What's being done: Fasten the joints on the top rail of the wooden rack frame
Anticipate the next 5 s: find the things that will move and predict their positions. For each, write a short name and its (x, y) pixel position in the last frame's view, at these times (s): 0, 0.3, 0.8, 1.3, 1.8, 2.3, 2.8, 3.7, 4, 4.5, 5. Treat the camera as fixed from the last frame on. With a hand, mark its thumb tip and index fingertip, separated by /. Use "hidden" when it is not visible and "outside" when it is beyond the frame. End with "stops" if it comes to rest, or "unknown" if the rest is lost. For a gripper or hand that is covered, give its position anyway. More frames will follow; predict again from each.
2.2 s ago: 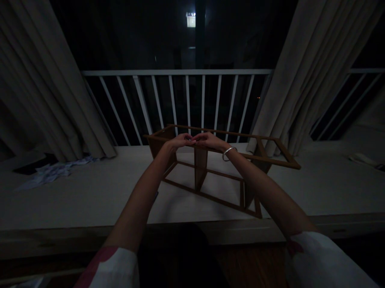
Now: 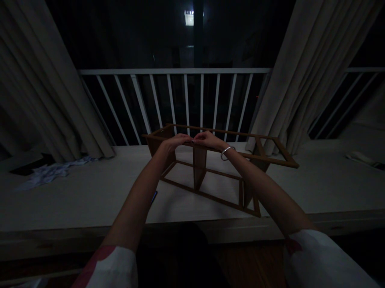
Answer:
right hand: (196, 142)/(194, 142) (195, 142)/(194, 143) (195, 143)/(193, 143) (195, 143)/(194, 143) (195, 144)/(195, 143) (196, 144)/(196, 143) (197, 142)/(195, 142) (195, 142)/(194, 138) (195, 142)/(194, 138) (196, 141)/(194, 139) (197, 139)/(199, 135)

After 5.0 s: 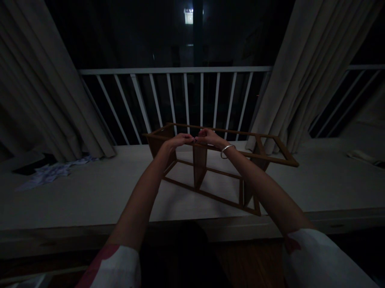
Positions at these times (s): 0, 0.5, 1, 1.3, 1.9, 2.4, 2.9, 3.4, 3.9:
right hand: (197, 139)/(199, 134) (197, 137)/(199, 137) (196, 138)/(197, 140) (196, 139)/(195, 140) stops

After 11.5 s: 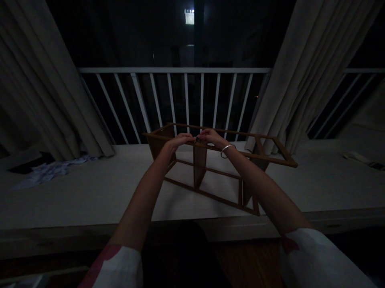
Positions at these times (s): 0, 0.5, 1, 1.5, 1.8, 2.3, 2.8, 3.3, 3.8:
right hand: (199, 137)/(200, 136) (198, 139)/(198, 139) (197, 141)/(196, 141) stops

